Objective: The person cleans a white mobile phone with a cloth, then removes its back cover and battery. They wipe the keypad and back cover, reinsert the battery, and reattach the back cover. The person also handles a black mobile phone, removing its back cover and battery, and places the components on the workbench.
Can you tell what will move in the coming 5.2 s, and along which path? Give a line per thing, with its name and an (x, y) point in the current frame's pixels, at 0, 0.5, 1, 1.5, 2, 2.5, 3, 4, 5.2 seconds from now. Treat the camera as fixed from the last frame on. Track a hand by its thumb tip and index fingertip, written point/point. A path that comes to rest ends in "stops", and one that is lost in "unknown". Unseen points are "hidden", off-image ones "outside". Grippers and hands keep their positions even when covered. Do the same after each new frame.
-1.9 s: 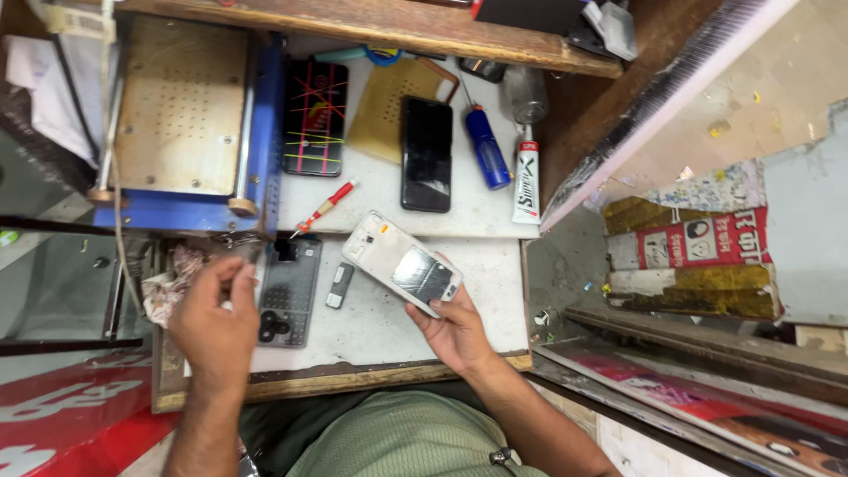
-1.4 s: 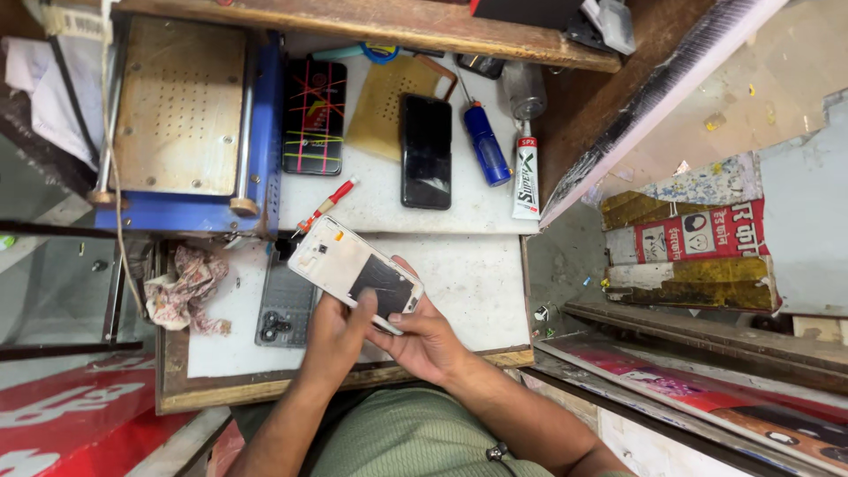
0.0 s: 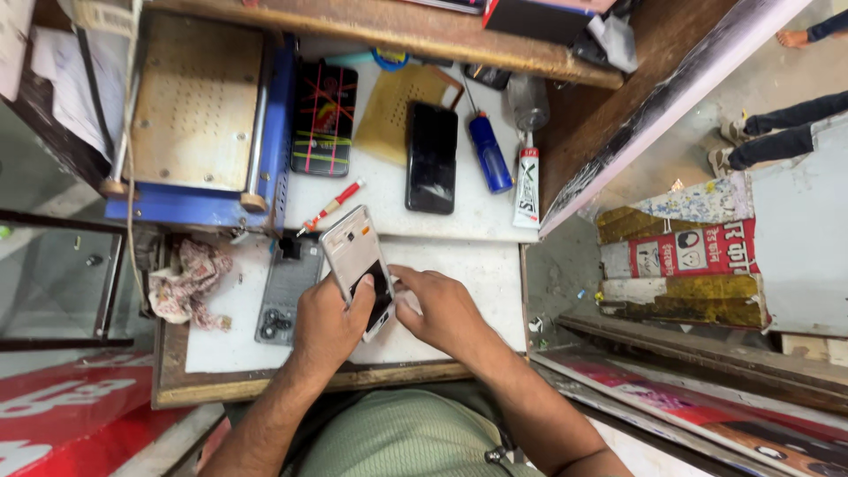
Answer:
opened phone body with white front frame and exposed battery: (358, 272) (355, 295) (354, 298) (354, 297) (345, 294) (370, 293) (381, 294) (349, 278) (332, 286)
left hand: (368, 280)/(365, 274) (363, 299)/(362, 291) (362, 305)/(362, 298) (360, 303)/(360, 294) (353, 302)/(357, 292) (378, 308)/(372, 304) (386, 315)/(379, 305) (356, 287)/(355, 279) (342, 297)/(345, 285)
right hand: (397, 297)/(390, 260) (411, 269)/(391, 193) (396, 314)/(391, 289) (399, 335)/(387, 281) (407, 328)/(399, 300) (398, 321)/(399, 305) (400, 323)/(402, 309) (409, 319)/(397, 291) (454, 271)/(444, 255)

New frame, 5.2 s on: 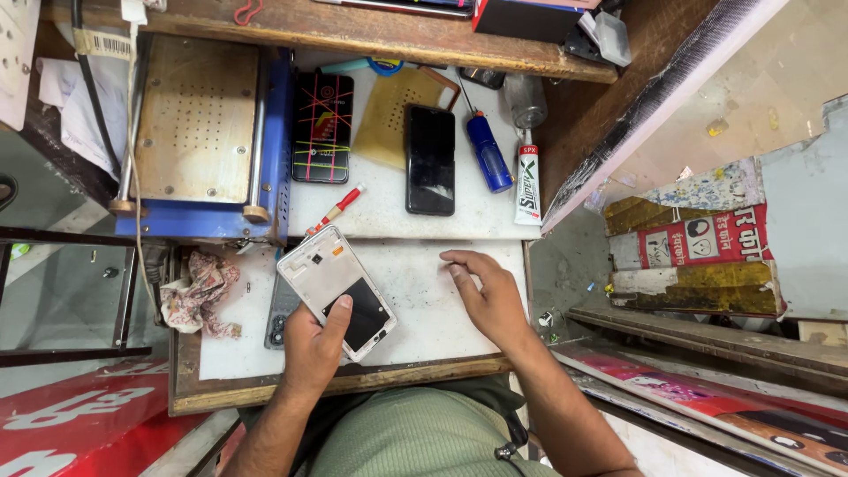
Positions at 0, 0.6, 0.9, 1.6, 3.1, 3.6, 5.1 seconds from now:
opened phone body with white front frame and exposed battery: (337, 291) (438, 449) (420, 328) (419, 290) (386, 285) (407, 266) (403, 262)
small black and silver speaker module: (348, 288) (348, 288) (348, 288) (348, 288) (348, 288) (348, 288) (324, 289)
crumpled pink patterned cloth: (197, 294) (197, 294) (197, 294) (194, 267) (198, 278) stops
black smartphone: (429, 160) (429, 160) (429, 160) (429, 160) (429, 155) (444, 131) (444, 131)
left hand: (346, 302)/(349, 290) (412, 476)/(435, 462) (419, 326)/(436, 307) (234, 295)/(218, 259) (407, 333)/(384, 281) (430, 317)/(410, 272) (311, 301)/(311, 293)
right hand: (456, 273)/(446, 256) (476, 333)/(453, 328) (445, 292)/(409, 296) (442, 280)/(417, 273) (419, 223)/(419, 178) (452, 246)/(449, 224) (406, 292)/(398, 269)

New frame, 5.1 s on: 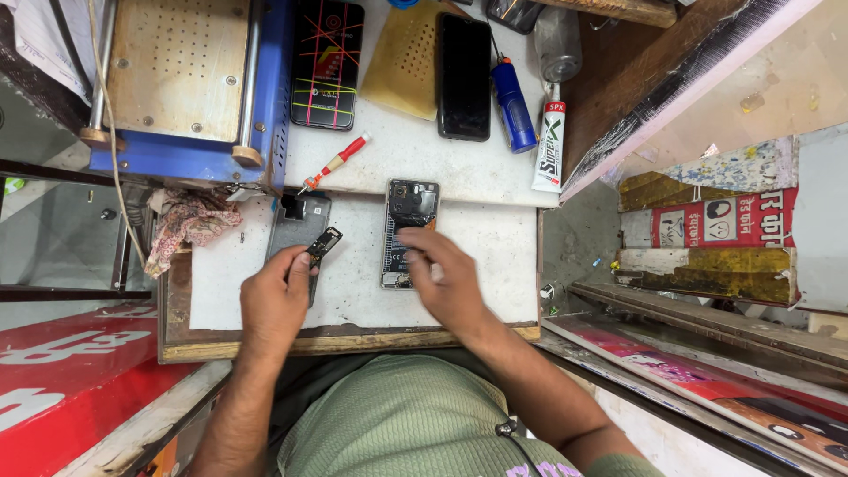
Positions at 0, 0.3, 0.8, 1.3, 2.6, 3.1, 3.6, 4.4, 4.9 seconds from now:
small black and silver speaker module: (322, 245) (313, 243) (304, 243) (302, 238) (304, 233) (305, 232) (301, 235) (317, 231) (324, 231)
left hand: (307, 257)/(307, 248) (294, 250)/(303, 239) (295, 251)/(300, 233) (290, 245)/(297, 229) (296, 245)/(294, 227) (291, 247)/(289, 227) (281, 245)/(281, 230) (283, 250)/(281, 238) (305, 263)/(301, 250)
right hand: (410, 254)/(402, 229) (326, 238)/(321, 227) (312, 240)/(315, 234) (316, 238)/(317, 230) (318, 232)/(320, 224) (320, 232)/(322, 225) (316, 234)/(320, 227) (336, 233)/(333, 223) (340, 234)/(339, 220)

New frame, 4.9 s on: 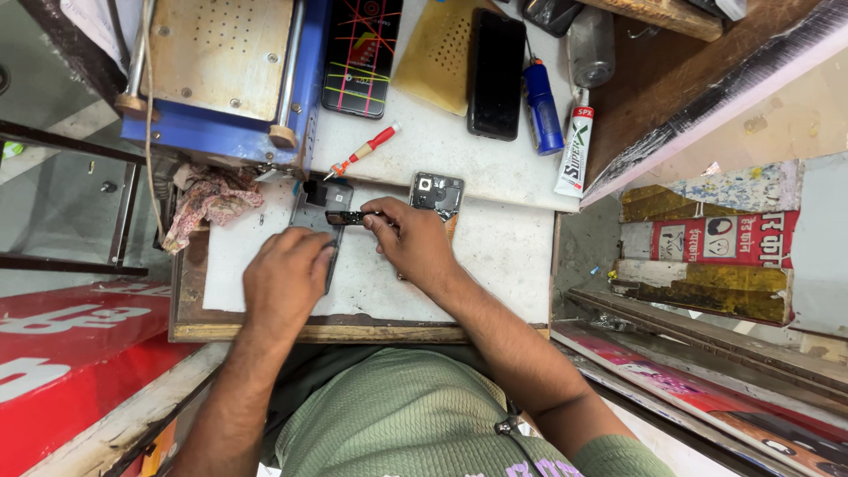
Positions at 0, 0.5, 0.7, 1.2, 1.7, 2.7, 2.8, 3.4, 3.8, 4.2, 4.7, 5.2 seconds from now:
opened phone body with white front frame and exposed battery: (437, 205) (437, 205) (437, 205) (437, 205) (437, 205) (437, 205) (437, 205) (426, 230) (428, 231) (422, 231) (425, 231) (436, 231)
left hand: (326, 250)/(323, 236) (332, 265)/(331, 256) (347, 306)/(348, 297) (345, 307)/(345, 301) (326, 257)/(326, 243) (311, 237)/(305, 227) (314, 240)/(304, 229) (397, 254)/(403, 243) (397, 259)/(404, 248) (395, 261)/(401, 251) stops
right hand: (365, 223)/(364, 209) (356, 220)/(351, 195) (356, 219)/(352, 191) outside outside (461, 239)/(476, 203) (460, 240)/(476, 201) (442, 270)/(434, 229) (437, 260)/(428, 238) stops

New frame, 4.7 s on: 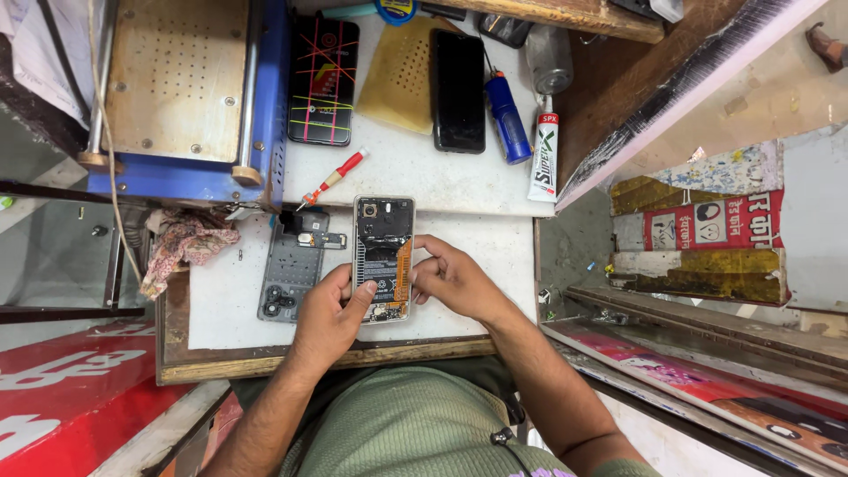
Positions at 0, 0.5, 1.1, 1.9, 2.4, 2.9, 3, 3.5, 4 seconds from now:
opened phone body with white front frame and exposed battery: (383, 260) (391, 261) (384, 254) (396, 259) (401, 261) (403, 263) (409, 266) (415, 263) (423, 254)
left hand: (374, 285)/(377, 276) (376, 288)/(382, 277) (371, 280)/(377, 265) (379, 284)/(383, 266) (381, 287)/(384, 266) (383, 289)/(387, 270) stops
right hand: (415, 270)/(403, 258) (418, 275)/(406, 262) (416, 308)/(399, 252) (421, 297)/(407, 265) (424, 299)/(410, 267) (427, 285)/(413, 265) (426, 272)/(410, 267) (430, 266)/(411, 260) (437, 262)/(420, 251)

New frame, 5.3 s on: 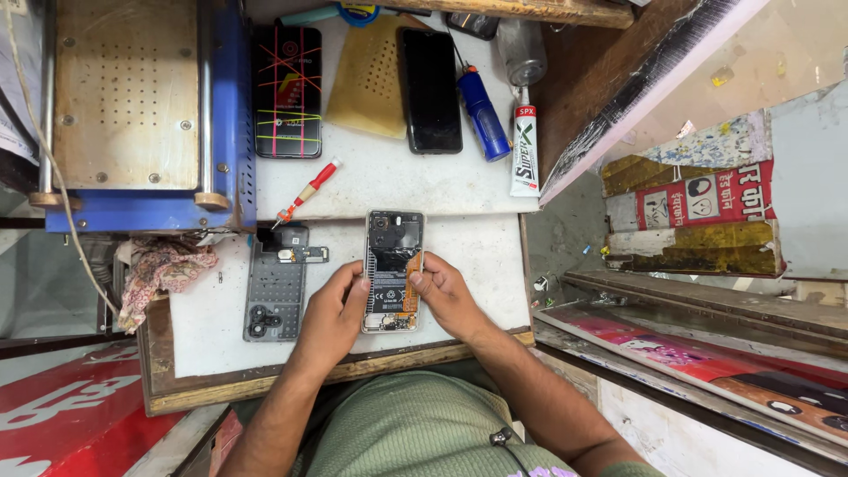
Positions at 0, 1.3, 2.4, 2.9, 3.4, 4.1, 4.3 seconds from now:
opened phone body with white front frame and exposed battery: (394, 272) (403, 258) stops
left hand: (367, 282)/(371, 267) (355, 318)/(354, 320) (360, 301)/(363, 296) (363, 292)/(363, 304) (346, 306)/(343, 296) (357, 292)/(349, 292) (360, 304)/(354, 304)
right hand: (413, 275)/(395, 269) (426, 261)/(407, 249) (417, 266)/(406, 256) (419, 266)/(408, 256) (419, 265)/(409, 255) (411, 276)/(407, 260) (414, 271)/(411, 254)

